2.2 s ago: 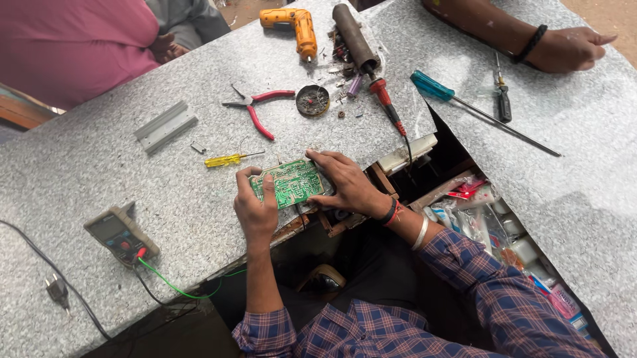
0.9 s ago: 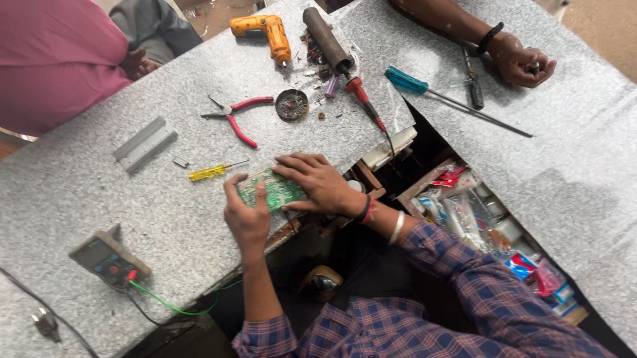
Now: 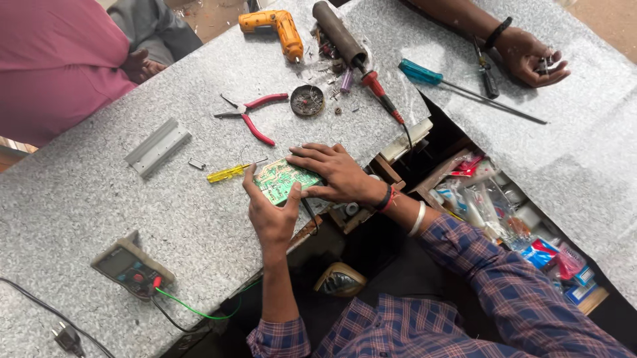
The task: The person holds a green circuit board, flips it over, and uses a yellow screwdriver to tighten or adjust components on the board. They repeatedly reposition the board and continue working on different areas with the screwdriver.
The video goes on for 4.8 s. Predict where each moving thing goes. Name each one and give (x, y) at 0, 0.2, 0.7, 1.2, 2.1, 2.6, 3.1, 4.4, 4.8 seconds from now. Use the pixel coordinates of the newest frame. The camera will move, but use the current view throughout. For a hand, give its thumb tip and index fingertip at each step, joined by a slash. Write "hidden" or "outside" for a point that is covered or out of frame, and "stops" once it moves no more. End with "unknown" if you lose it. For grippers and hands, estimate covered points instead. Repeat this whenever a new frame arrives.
green circuit board: (285, 180) (286, 179) (280, 173) (271, 172) (283, 174) (279, 174) (269, 172) (289, 173) (289, 173)
large wooden parts drawer: (508, 229) (508, 229) (508, 229) (508, 229) (508, 229) (508, 229) (508, 229) (502, 236) (529, 223)
clear plastic parts packet: (481, 207) (481, 207) (481, 207) (481, 207) (478, 205) (486, 210) (496, 216) hidden hidden
left hand: (298, 183)/(253, 163) (295, 185)/(253, 165) (283, 189)/(245, 169) (270, 190)/(234, 170) (284, 190)/(248, 171) (280, 186)/(245, 169) (268, 182)/(225, 173) (502, 246)/(512, 219) (496, 224)/(505, 200)
right hand: (303, 200)/(289, 158) (299, 199)/(286, 157) (361, 211)/(357, 198) (472, 226)/(485, 193) (469, 218)/(485, 196) (449, 222)/(451, 198) (530, 222)/(497, 182) (476, 243)/(462, 243) (490, 225)/(469, 210)

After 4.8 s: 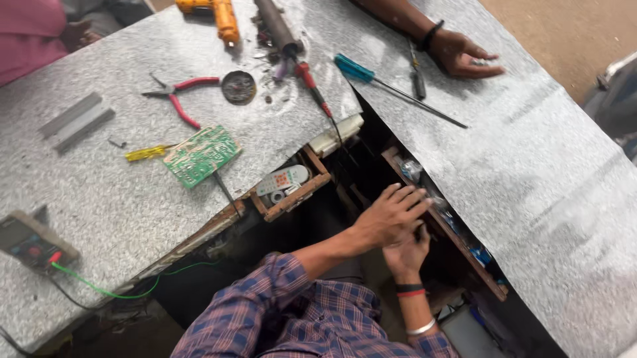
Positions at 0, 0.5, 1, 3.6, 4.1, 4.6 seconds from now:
green circuit board: (202, 156) (202, 156) (203, 158) (180, 162) (182, 159) (188, 156)
large wooden parts drawer: (446, 221) (397, 170) stops
left hand: (421, 221)/(429, 198) (223, 172)/(186, 146) (211, 186)/(180, 152) (173, 180)/(162, 166) (176, 179)/(164, 166) (187, 174)/(172, 162)
right hand: (421, 223)/(405, 208) (272, 169)/(264, 150) (217, 162)/(213, 135) unknown

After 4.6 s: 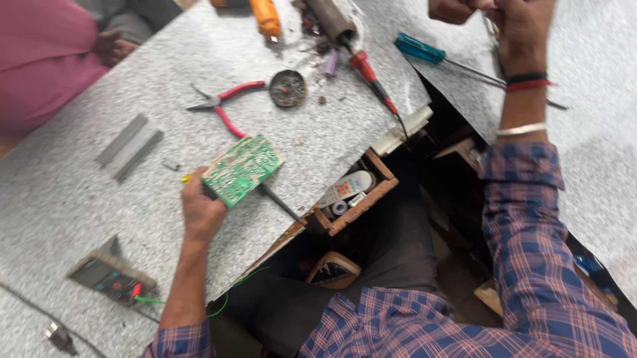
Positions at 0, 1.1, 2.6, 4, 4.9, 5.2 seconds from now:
green circuit board: (242, 170) (250, 147) (256, 166) (244, 170) (265, 195) (270, 196)
left hand: (240, 184)/(224, 173) (239, 168)/(229, 152) (254, 176)/(238, 158) (246, 171)/(231, 147) (255, 214)/(242, 196) (256, 216)/(244, 201)
right hand: outside (272, 110)/(283, 108) (411, 256)/(408, 245) (360, 292)/(363, 294) (314, 300)/(323, 294) (341, 288)/(348, 285)

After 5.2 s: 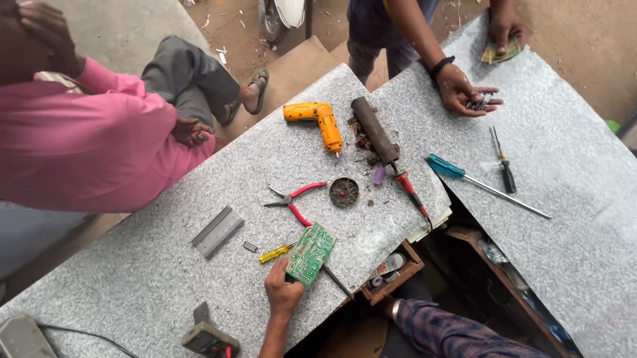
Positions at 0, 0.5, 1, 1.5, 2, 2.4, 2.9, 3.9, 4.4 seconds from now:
green circuit board: (311, 254) (311, 251) (293, 244) (297, 244) (293, 244) (290, 231) (292, 232) (282, 239) (294, 238)
left hand: (300, 271)/(290, 258) (302, 269)/(292, 262) (302, 258)/(286, 255) (305, 262)/(293, 257) (293, 259)/(286, 250) (263, 221)/(280, 213) (287, 226)/(282, 218) (278, 236)/(272, 226) (294, 241)/(287, 230)
right hand: (364, 327)/(368, 324) (333, 340)/(333, 337) (303, 243)/(296, 222) (302, 252)/(296, 241) (302, 244)/(294, 239) (305, 235)/(291, 231) (310, 237)/(302, 222) (309, 242)/(303, 225) (309, 236)/(306, 222)

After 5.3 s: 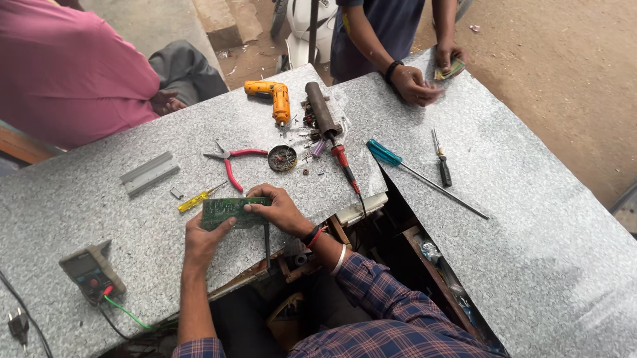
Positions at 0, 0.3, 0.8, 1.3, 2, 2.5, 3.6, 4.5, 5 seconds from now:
left hand: (235, 221)/(231, 211) (238, 223)/(233, 213) (243, 221)/(238, 211) (243, 220)/(224, 204) (239, 223)/(227, 213) (240, 222)/(227, 213) (237, 219)/(219, 210) (235, 208)/(232, 205) (234, 209)/(232, 208)
right hand: (243, 208)/(245, 201) (248, 209)/(249, 203) (251, 209)/(256, 207) (255, 209)/(260, 204) (252, 213)/(255, 206) (252, 211)/(253, 205) (247, 218)/(250, 213) (249, 226)/(241, 208) (248, 223)/(240, 211)

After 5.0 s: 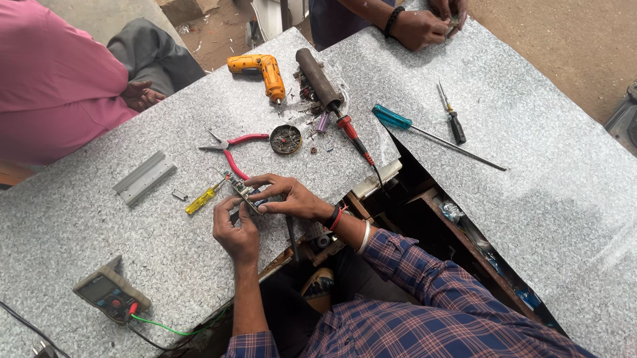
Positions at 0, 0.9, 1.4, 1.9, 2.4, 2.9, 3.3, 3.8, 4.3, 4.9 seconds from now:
right hand: (262, 213)/(251, 202) (263, 218)/(251, 202) (263, 206)/(255, 195) (262, 208)/(254, 197) (262, 210)/(253, 198) (262, 211)/(254, 199) (263, 208)/(254, 197) (265, 206)/(257, 196) (267, 192)/(261, 189) (187, 213)/(185, 205)

